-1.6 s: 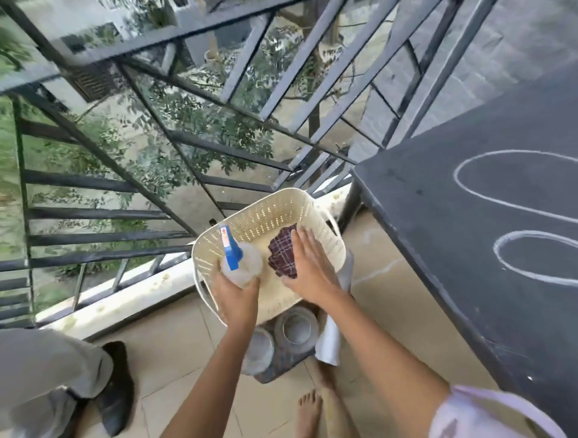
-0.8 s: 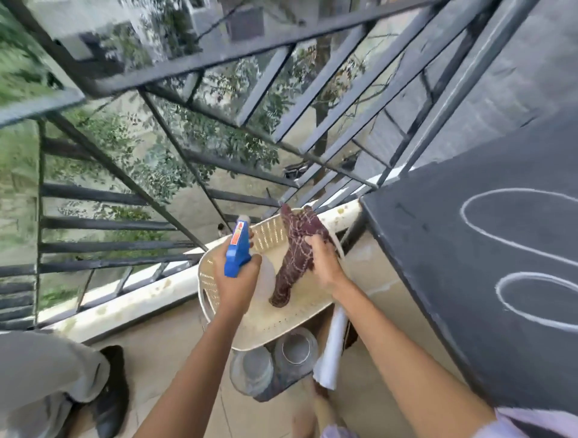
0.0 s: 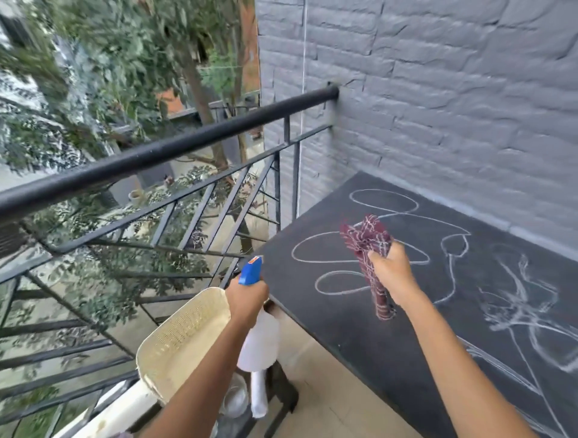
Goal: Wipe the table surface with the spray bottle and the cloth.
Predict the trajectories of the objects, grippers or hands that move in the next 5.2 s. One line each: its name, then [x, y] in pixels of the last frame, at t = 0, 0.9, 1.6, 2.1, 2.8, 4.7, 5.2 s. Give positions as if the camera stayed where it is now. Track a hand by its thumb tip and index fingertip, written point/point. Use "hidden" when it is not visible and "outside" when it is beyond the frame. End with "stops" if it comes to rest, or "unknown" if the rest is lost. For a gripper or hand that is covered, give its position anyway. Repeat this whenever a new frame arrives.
white spray bottle with blue trigger head: [256, 318] [312, 283] [360, 229] [319, 225] [241, 240] [279, 226] [292, 216]
maroon plaid cloth: [372, 257] [416, 238] [453, 221] [413, 221] [314, 248] [335, 250] [345, 231]
left hand: [258, 291]/[258, 288] [319, 253]/[315, 252] [368, 203]/[365, 203] [318, 215]/[317, 213] [243, 235]/[240, 229] [285, 222]/[281, 221] unknown
right hand: [370, 253]/[371, 241] [421, 225]/[423, 210] [457, 211]/[459, 196] [407, 207]/[405, 205] [282, 246]/[285, 229] [313, 253]/[310, 240] unknown

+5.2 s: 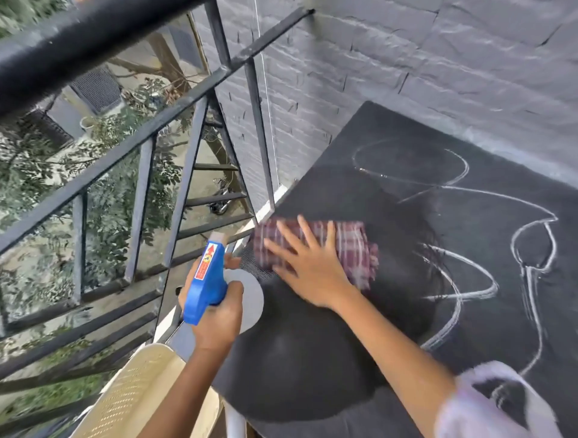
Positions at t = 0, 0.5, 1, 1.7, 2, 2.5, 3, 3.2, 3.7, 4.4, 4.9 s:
white spray bottle with blue trigger head: [247, 255] [268, 229] [288, 203] [289, 196] [288, 198] [283, 203] [284, 201] [284, 199] [288, 196] [290, 193] [293, 194]
maroon plaid cloth: [347, 245] [358, 208] [397, 182] [361, 176] [424, 165] [384, 156] [439, 148] [435, 169] [444, 156] [343, 168] [412, 157]

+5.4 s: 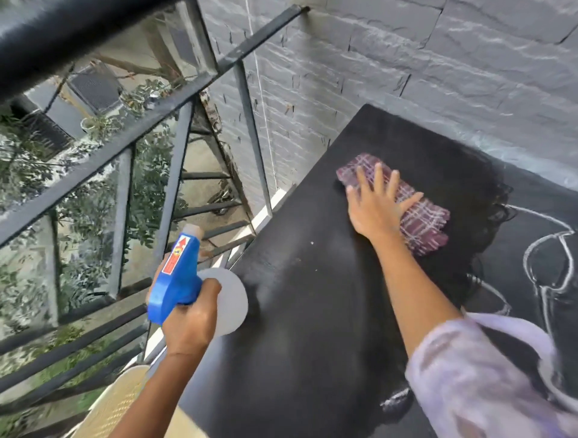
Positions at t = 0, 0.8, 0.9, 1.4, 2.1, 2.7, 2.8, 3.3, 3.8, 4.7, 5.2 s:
white spray bottle with blue trigger head: [194, 287] [73, 413] [66, 417] outside outside outside outside outside [451, 410] [474, 209] [458, 189]
maroon plaid cloth: [396, 203] [261, 343] [251, 393] [259, 400] outside outside outside outside outside [517, 336] [494, 221]
left hand: [211, 279]/[203, 292] [95, 387]/[89, 406] [78, 397]/[71, 411] outside outside outside outside outside [482, 375]/[492, 376] [480, 196]/[505, 182] [470, 184]/[471, 174]
right hand: [351, 185]/[359, 165] [204, 364]/[201, 321] [208, 437]/[197, 390] [198, 415]/[201, 365] outside outside outside outside outside [468, 306]/[477, 274] [452, 200]/[466, 177]

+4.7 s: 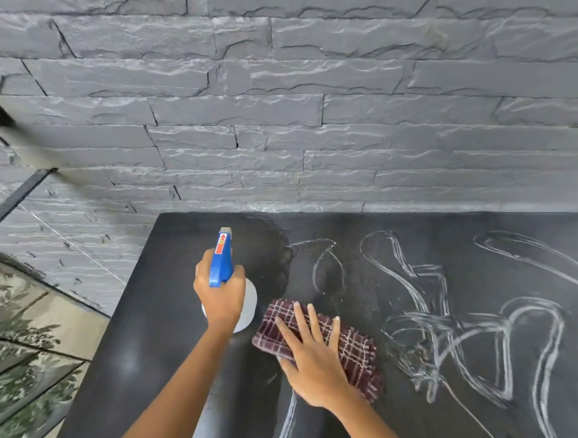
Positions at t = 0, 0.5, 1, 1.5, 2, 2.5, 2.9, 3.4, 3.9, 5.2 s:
white spray bottle with blue trigger head: [228, 280] [223, 265] [221, 262] [220, 263] [222, 261] [222, 259] [220, 263] [218, 282] [187, 384] outside
maroon plaid cloth: [320, 345] [287, 258] [304, 234] [288, 258] [329, 293] [286, 253] [367, 245] [386, 322] [345, 425] outside
left hand: [233, 265]/[230, 255] [229, 257]/[227, 249] [228, 256]/[224, 249] [227, 255]/[225, 246] [231, 253]/[227, 245] [227, 253]/[231, 240] [227, 252]/[220, 245] [223, 278]/[219, 266] [199, 374]/[188, 371] outside
right hand: [280, 345]/[279, 313] [251, 259]/[255, 236] [280, 233]/[283, 214] [252, 263]/[251, 242] [292, 303]/[291, 277] [254, 262]/[247, 242] [336, 237]/[334, 218] [352, 324]/[338, 294] outside/[286, 423] outside

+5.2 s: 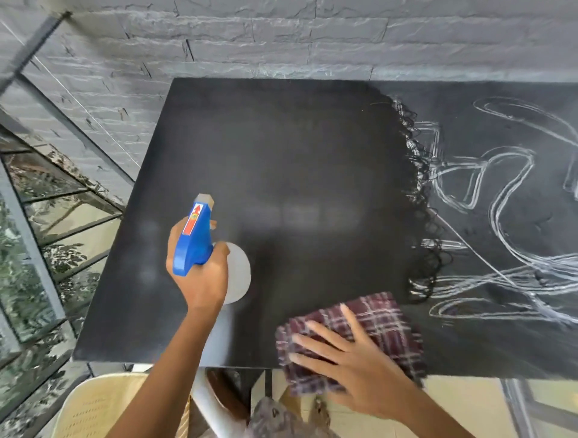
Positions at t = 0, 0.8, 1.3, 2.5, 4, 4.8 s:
white spray bottle with blue trigger head: [209, 252] [204, 289] [205, 291] [382, 387] [414, 138] [360, 86]
maroon plaid cloth: [350, 345] [363, 338] [405, 316] outside outside [437, 107]
left hand: [220, 246]/[201, 238] [217, 282]/[196, 265] [217, 283]/[193, 266] [417, 360]/[422, 356] [425, 109]/[427, 107] [366, 82]/[363, 66]
right hand: [329, 374]/[303, 339] [310, 342]/[300, 305] [361, 312]/[356, 279] outside outside [401, 90]/[413, 75]

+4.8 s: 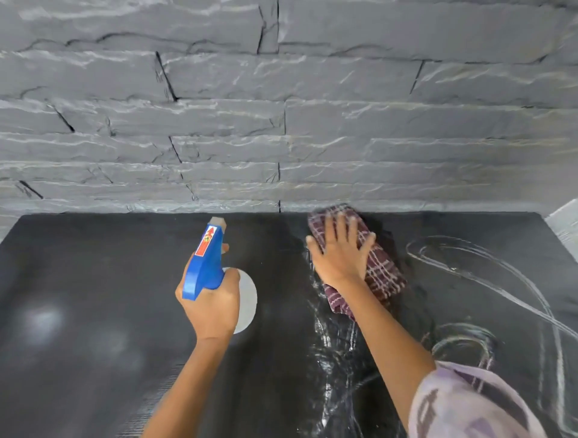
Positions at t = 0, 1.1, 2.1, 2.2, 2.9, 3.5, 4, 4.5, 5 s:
white spray bottle with blue trigger head: [219, 278] [222, 276] [215, 286] [198, 307] [190, 349] [184, 385] [181, 389] outside outside
maroon plaid cloth: [355, 260] [392, 277] [323, 293] [319, 333] [288, 309] [374, 303] [444, 391] outside outside
left hand: [230, 269]/[224, 249] [232, 266]/[218, 256] [223, 282]/[216, 269] [208, 306]/[202, 293] unknown
right hand: [307, 240]/[324, 216] [351, 266]/[348, 237] [281, 306]/[270, 276] [281, 371]/[262, 335] [242, 324]/[231, 292] [327, 298]/[325, 266] [384, 375]/[376, 334] outside outside

